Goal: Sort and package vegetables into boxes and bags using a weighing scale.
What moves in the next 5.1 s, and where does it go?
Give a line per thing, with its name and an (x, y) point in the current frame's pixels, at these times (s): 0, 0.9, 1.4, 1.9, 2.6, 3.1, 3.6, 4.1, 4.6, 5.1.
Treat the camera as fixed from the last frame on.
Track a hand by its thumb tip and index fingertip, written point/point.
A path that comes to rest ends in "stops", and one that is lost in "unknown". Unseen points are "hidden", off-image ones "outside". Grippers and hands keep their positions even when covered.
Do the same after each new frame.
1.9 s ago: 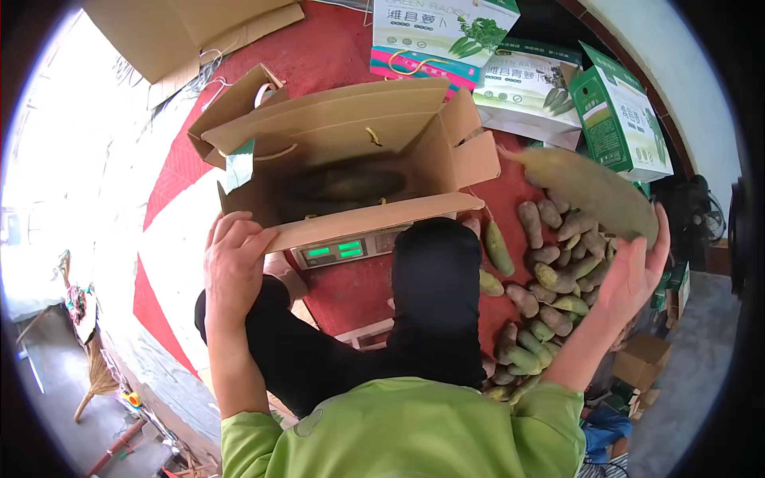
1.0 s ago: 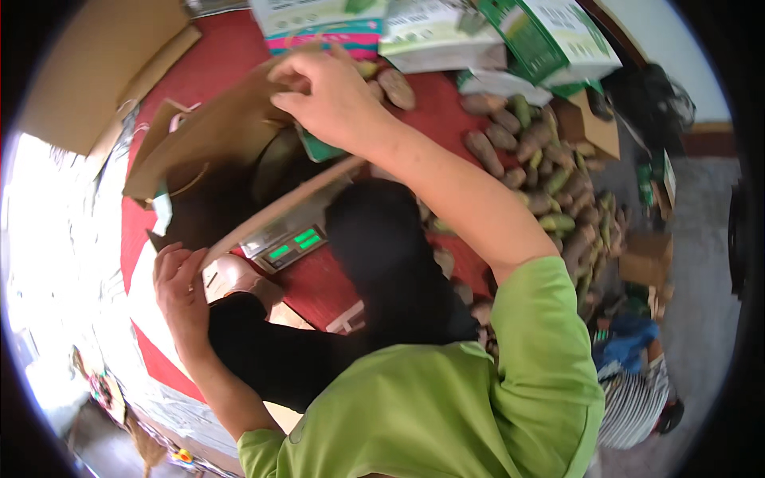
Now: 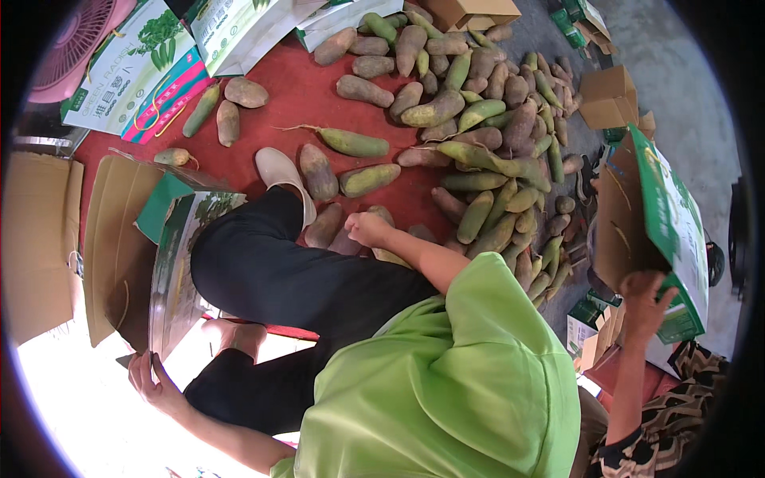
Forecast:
green and white cardboard gift box: (155, 257) (154, 259) (149, 259) (146, 274) (140, 302) (135, 284) (153, 270) (150, 260) (148, 266) (145, 277)
stubby green-brown radish: (369, 179) (356, 182) (354, 182) (347, 165) (70, 329) (139, 310) hidden hidden hidden hidden
green radish with long thin root: (354, 142) (354, 142) (354, 142) (354, 142) (354, 142) (354, 142) (354, 142) (354, 142) (358, 144) (368, 135)
left hand: (152, 358)/(146, 353) (156, 361)/(149, 356) (167, 365)/(156, 356) (170, 365)/(159, 355) (166, 361)/(156, 354) (165, 360)/(156, 351) (159, 355)/(150, 349) (156, 357)/(141, 351) (164, 358)/(143, 351) (167, 358)/(149, 348)
right hand: (356, 228)/(354, 222) (368, 190)/(363, 171) (371, 195)/(360, 165) (360, 182)/(360, 151) (105, 294)/(58, 282) (154, 285)/(138, 284) (250, 128)/(246, 114) (347, 199)/(344, 193) (330, 132)/(327, 116) (334, 141)/(337, 138)

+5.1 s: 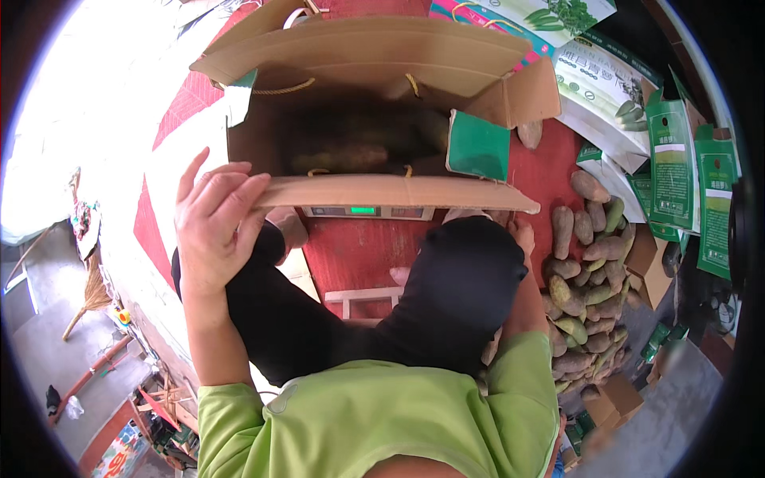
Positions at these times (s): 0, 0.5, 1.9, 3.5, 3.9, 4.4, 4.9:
green and white cardboard gift box: (371, 131) (350, 125) (367, 131) (371, 128) (364, 117) (355, 122) (345, 127)
green radish with long thin root: (529, 253) (545, 264) hidden hidden hidden hidden hidden
long green radish: hidden hidden hidden (545, 327) (555, 324) (661, 194) (368, 128)
left hand: (261, 206)/(262, 177) (262, 214)/(262, 198) (250, 189)/(252, 171) (261, 186)/(253, 165) (270, 194)/(260, 175) unknown
right hand: (511, 223)/(512, 223) (562, 264)/(557, 258) (597, 188)/(590, 169) (545, 340)/(548, 341) (585, 325)/(583, 319) unknown

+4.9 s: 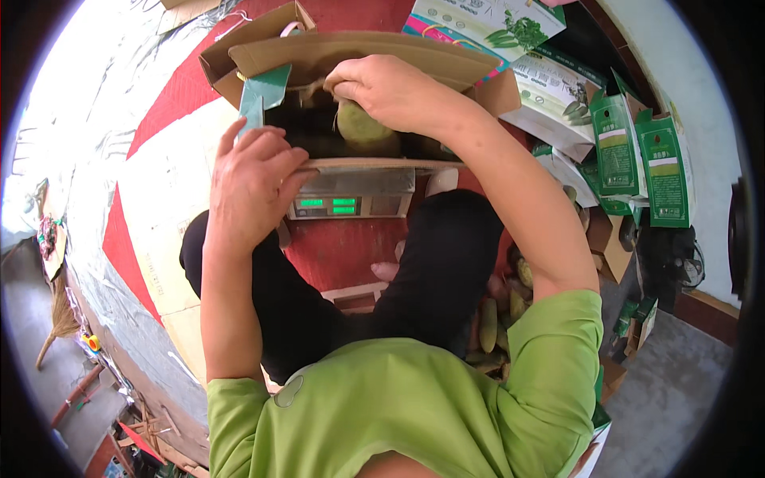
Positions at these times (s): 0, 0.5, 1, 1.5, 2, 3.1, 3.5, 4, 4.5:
tapered green radish: hidden (511, 237) (511, 237) (511, 237) (511, 237) (489, 222) (479, 213) (548, 165) (364, 73)
left hand: (305, 172)/(300, 159) (298, 163)/(287, 141) (301, 161)/(290, 140) (282, 161)/(279, 140) (266, 150)/(271, 135) (272, 166)/(272, 143) (306, 181)/(291, 154) (312, 185)/(301, 156) (304, 166)/(284, 141)
right hand: (341, 80)/(335, 83) (539, 163)/(534, 148) (452, 270)/(451, 264) (441, 275)/(439, 271) (435, 285)/(434, 282) (468, 251)/(479, 246) (463, 242)/(482, 233) (530, 190)/(543, 170) (400, 130)/(396, 73)

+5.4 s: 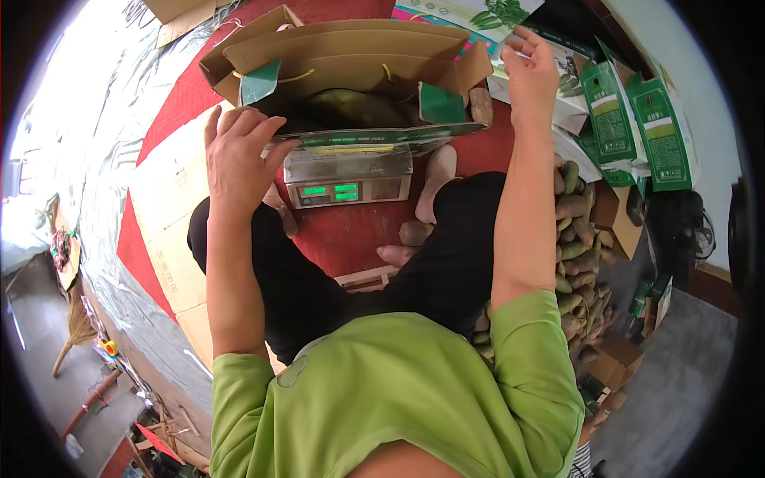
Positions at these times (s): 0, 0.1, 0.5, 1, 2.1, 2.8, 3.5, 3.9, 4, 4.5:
green and white cardboard gift box: (353, 96) (359, 94) (398, 90) (375, 79) (303, 89) (92, 300) (182, 385) stops
left hand: (289, 142)/(279, 121) (289, 142)/(281, 122) (296, 144)/(291, 122) (310, 147)/(310, 124) (278, 139)/(281, 141) (134, 319)/(136, 317) (182, 376)/(183, 370) (157, 311)/(158, 302) (164, 282)/(165, 273) (335, 165)/(345, 151)
right hand: (506, 41)/(504, 35) (504, 50)/(507, 41) (493, 54)/(496, 46) (482, 49)/(490, 40) (411, 9)/(413, 1) (135, 167)/(140, 159) (185, 337)/(188, 325) (179, 162)/(185, 156) (275, 81)/(280, 76) (565, 116)/(576, 112)

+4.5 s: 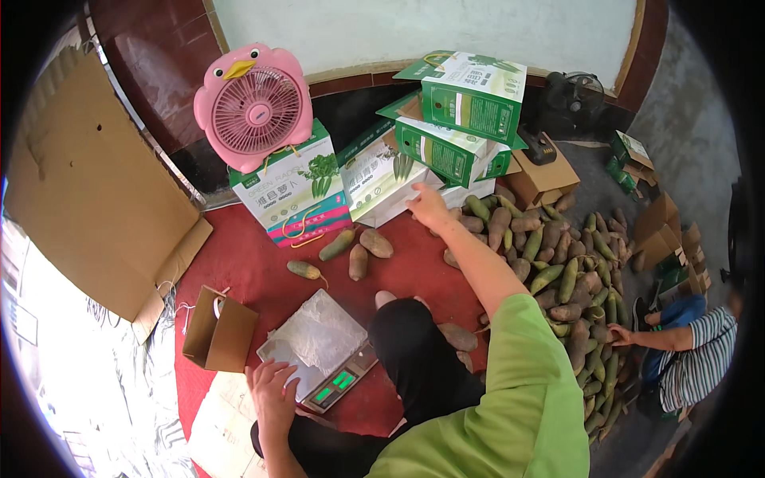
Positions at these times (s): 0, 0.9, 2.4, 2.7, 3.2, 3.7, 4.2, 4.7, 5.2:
green and white cardboard gift box: (472, 96) (470, 98) (254, 273) (238, 348) (273, 344) (272, 342) stops
left hand: (297, 383)/(294, 372) (304, 378)/(301, 368) (266, 385)/(217, 377) (257, 404)/(250, 400) (279, 385)/(279, 388) (287, 389)/(287, 388) (282, 389)/(281, 388) (286, 378)/(275, 369) (283, 371)/(276, 369)
right hand: (408, 201)/(413, 186) (430, 130)/(440, 110) (360, 185)/(350, 186) (315, 264)/(315, 267) (343, 279)/(343, 277) (319, 321)/(311, 315) (343, 280)/(333, 273) (334, 274)/(314, 258) (329, 269)/(301, 247)

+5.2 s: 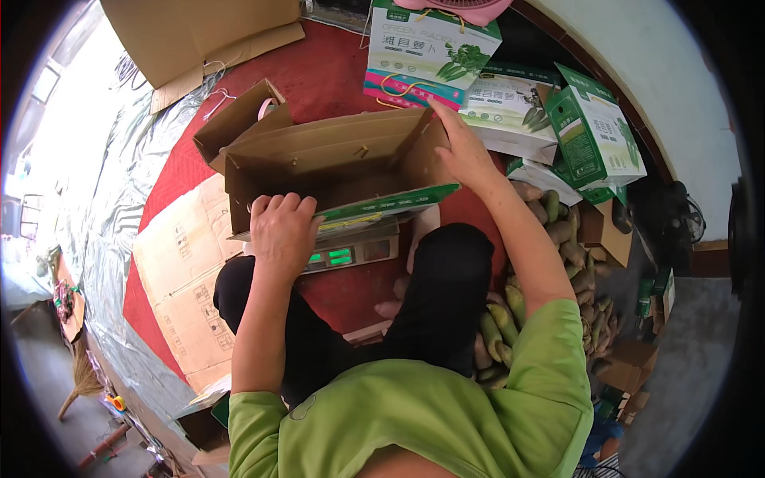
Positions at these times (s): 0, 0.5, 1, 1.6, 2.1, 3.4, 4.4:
green and white cardboard gift box: (337, 173) (338, 178) (337, 178) (360, 176) (353, 182) (321, 180) (322, 182)
yellowish green radish: hidden hidden hidden (511, 325) (511, 325) (517, 178) hidden
left hand: (317, 217)/(310, 210) (317, 216)/(310, 208) (315, 219)/(310, 208) (311, 219)/(307, 198) (302, 223)/(298, 203) (308, 237)/(311, 229) (306, 236)/(308, 231)
right hand: (439, 147)/(432, 105) (446, 143)/(431, 117) (435, 137)/(428, 107) (475, 235)/(480, 224) (469, 311)/(471, 305) (532, 201)/(553, 165) (347, 169)/(334, 148)

